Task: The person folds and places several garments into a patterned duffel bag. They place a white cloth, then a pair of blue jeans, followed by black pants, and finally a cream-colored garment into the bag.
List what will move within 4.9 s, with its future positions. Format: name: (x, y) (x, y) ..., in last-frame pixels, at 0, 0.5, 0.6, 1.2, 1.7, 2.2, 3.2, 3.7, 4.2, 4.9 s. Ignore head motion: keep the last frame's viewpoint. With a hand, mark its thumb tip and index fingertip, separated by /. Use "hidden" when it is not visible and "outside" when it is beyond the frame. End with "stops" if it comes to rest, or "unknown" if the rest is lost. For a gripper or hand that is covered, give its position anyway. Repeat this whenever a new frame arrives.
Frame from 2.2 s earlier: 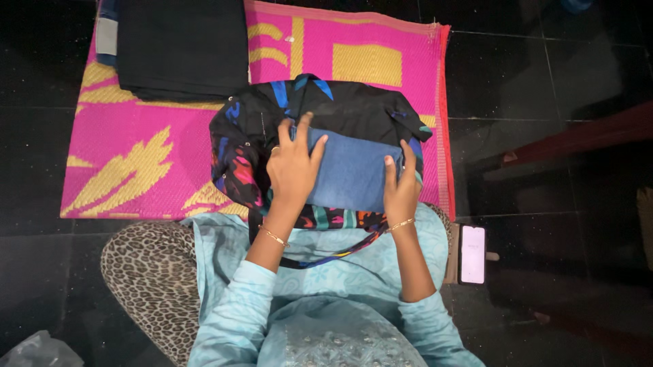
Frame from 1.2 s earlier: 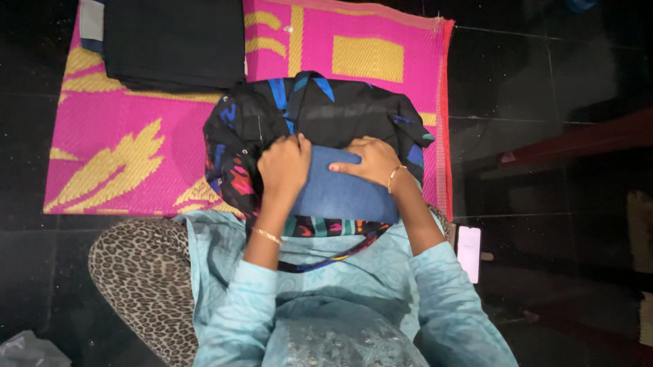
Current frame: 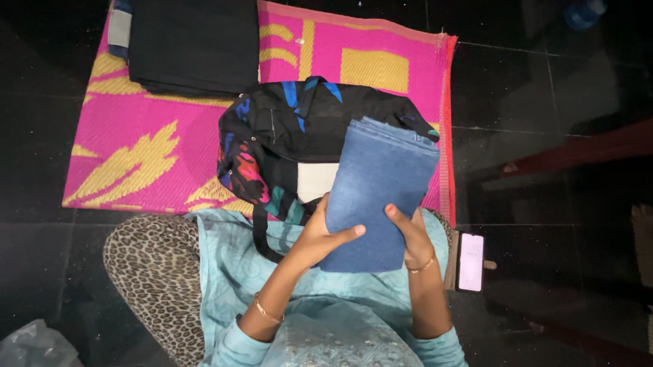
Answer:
folded light blue jeans: (377, 194) (373, 165) (368, 178) (339, 212) (338, 181) (337, 190) (332, 179) (347, 198) (371, 238) (335, 150)
left hand: (364, 234)/(346, 189) (337, 218)/(329, 185) (331, 206)/(330, 173) (369, 172)/(371, 157) (329, 128)/(317, 150) (344, 137)/(338, 112) (315, 163)/(300, 129) (282, 166)/(291, 146) (292, 146)/(289, 139) (284, 181)/(282, 175)
right hand: (389, 207)/(388, 183) (386, 179)/(383, 160) (380, 187)/(373, 171) (350, 216)/(346, 183) (373, 137)/(383, 151) (351, 138)/(357, 152) (342, 182)/(359, 144) (363, 204)/(362, 183) (394, 244)/(393, 217) (349, 154)/(350, 140)

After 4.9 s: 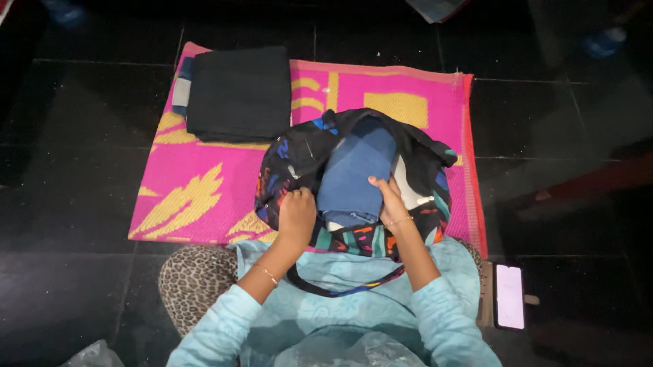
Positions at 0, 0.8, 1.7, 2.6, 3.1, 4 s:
folded light blue jeans: (357, 175) (322, 179) (319, 204) (317, 211) (316, 204) (314, 189)
left hand: (309, 206)/(307, 200) (341, 241)/(337, 238) (335, 143)/(337, 135) (341, 148)/(346, 134) (325, 171)/(317, 148) (326, 176)/(317, 141)
right hand: (370, 178)/(371, 166) (327, 203)/(323, 186) (312, 157)/(310, 155) (308, 165)/(319, 143) (309, 204)/(322, 164) (361, 221)/(360, 216)

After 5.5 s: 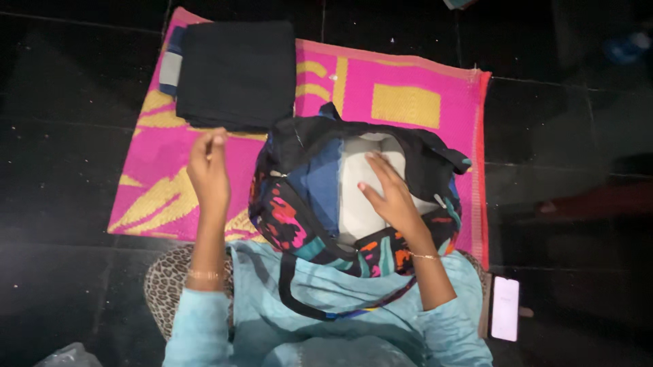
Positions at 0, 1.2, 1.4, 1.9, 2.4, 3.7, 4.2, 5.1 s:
folded black pants: (237, 75) (273, 29) (328, 113) (361, 237) (361, 259) (365, 228) (368, 227) (415, 222)
left hand: (220, 139)/(222, 134) (245, 49)/(252, 32) (330, 177)/(339, 160) (348, 322)/(366, 299) (313, 327)/(332, 305) (325, 198)/(315, 187) (317, 196)/(311, 181) (400, 247)/(387, 201)
right hand: (360, 187)/(367, 158) (350, 191)/(370, 156) (355, 198)/(374, 168) (424, 247)/(439, 224) (443, 280)/(447, 258) (401, 240)/(434, 210) (376, 255)/(371, 220) (426, 257)/(428, 216)

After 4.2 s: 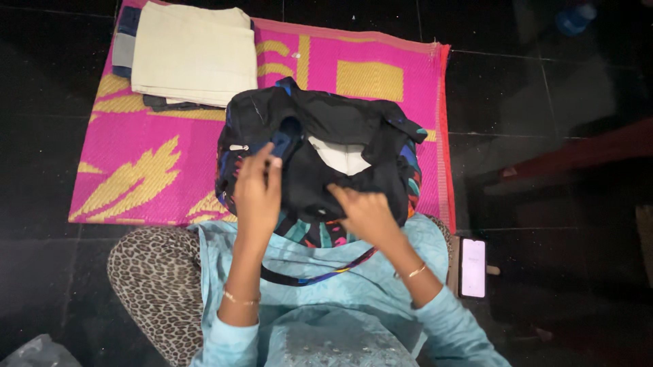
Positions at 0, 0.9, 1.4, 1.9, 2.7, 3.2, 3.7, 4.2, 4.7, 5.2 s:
folded light blue jeans: (283, 141) (283, 141) (283, 141) (283, 141) (283, 141) (283, 141) (283, 141) (283, 141) (296, 181) (293, 181)
folded black pants: (332, 192) (374, 180) (358, 233) (339, 185) (345, 172) (337, 164) (333, 164) (338, 164) stops
left hand: (277, 159)/(271, 146) (359, 201)/(347, 161) (327, 168)/(319, 158) (339, 113)/(334, 88) (326, 132)/(332, 124) (316, 252)/(309, 230) (325, 237)/(320, 239) (313, 165)/(313, 161) (315, 154)/(310, 138) (304, 155)/(299, 143)
right hand: (342, 219)/(335, 185) (387, 213)/(387, 175) (375, 244)/(373, 219) (356, 194)/(352, 170) (357, 154)/(361, 121) (329, 186)/(350, 148) (299, 164)/(332, 119) (319, 150)/(343, 117) (317, 154)/(340, 119) (304, 148)/(310, 115)

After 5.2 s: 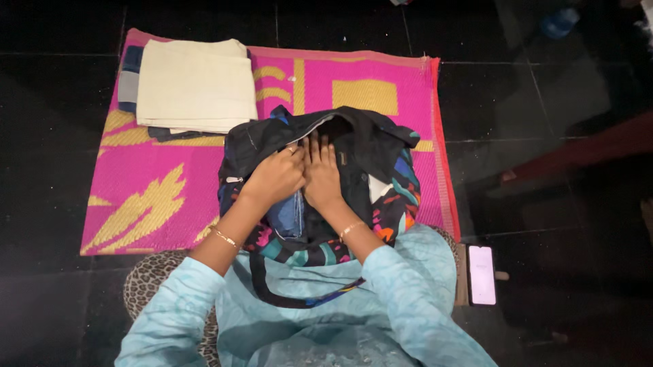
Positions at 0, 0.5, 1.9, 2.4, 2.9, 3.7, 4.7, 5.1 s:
folded light blue jeans: (287, 209) (284, 204) (280, 181) stops
folded black pants: (339, 183) (334, 185) (327, 178) (338, 188) (341, 184) (338, 184) (328, 181) (328, 181)
left hand: (301, 179)/(295, 167) (304, 170)/(303, 158) (338, 211)/(335, 208) (333, 170)/(330, 144) (353, 152)/(340, 127) (348, 158)/(323, 136) (165, 111)/(160, 106) (161, 108)/(125, 101)
right hand: (302, 171)/(305, 139) (307, 236)/(303, 203) (378, 210)/(389, 210) (319, 218)/(336, 165) (313, 235)/(311, 206) (320, 204)/(339, 159) (309, 194)/(332, 151) (310, 192)/(333, 149)

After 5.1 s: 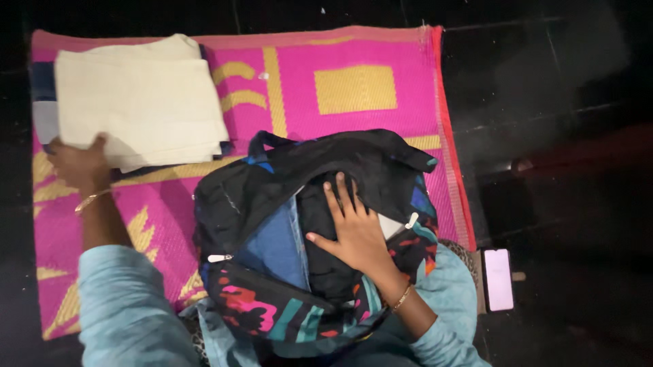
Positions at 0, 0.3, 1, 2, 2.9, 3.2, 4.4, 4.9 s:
folded cream garment: (140, 104) (138, 93) (302, 251) (342, 271) (315, 238) (335, 256) (342, 304) (349, 293)
left hand: (107, 137)/(58, 135) (99, 104)/(68, 85) outside/(373, 362) (302, 358)/(278, 333) (289, 246)/(262, 218) (326, 295)/(313, 249) outside/(346, 360) (302, 295)/(323, 290)
right hand: (310, 237)/(330, 183) (311, 238)/(332, 185) (327, 265)/(335, 228) (408, 257)/(420, 229) (364, 210)/(374, 194) (377, 246)/(382, 199) (405, 332)/(411, 302) (403, 295)/(412, 272)

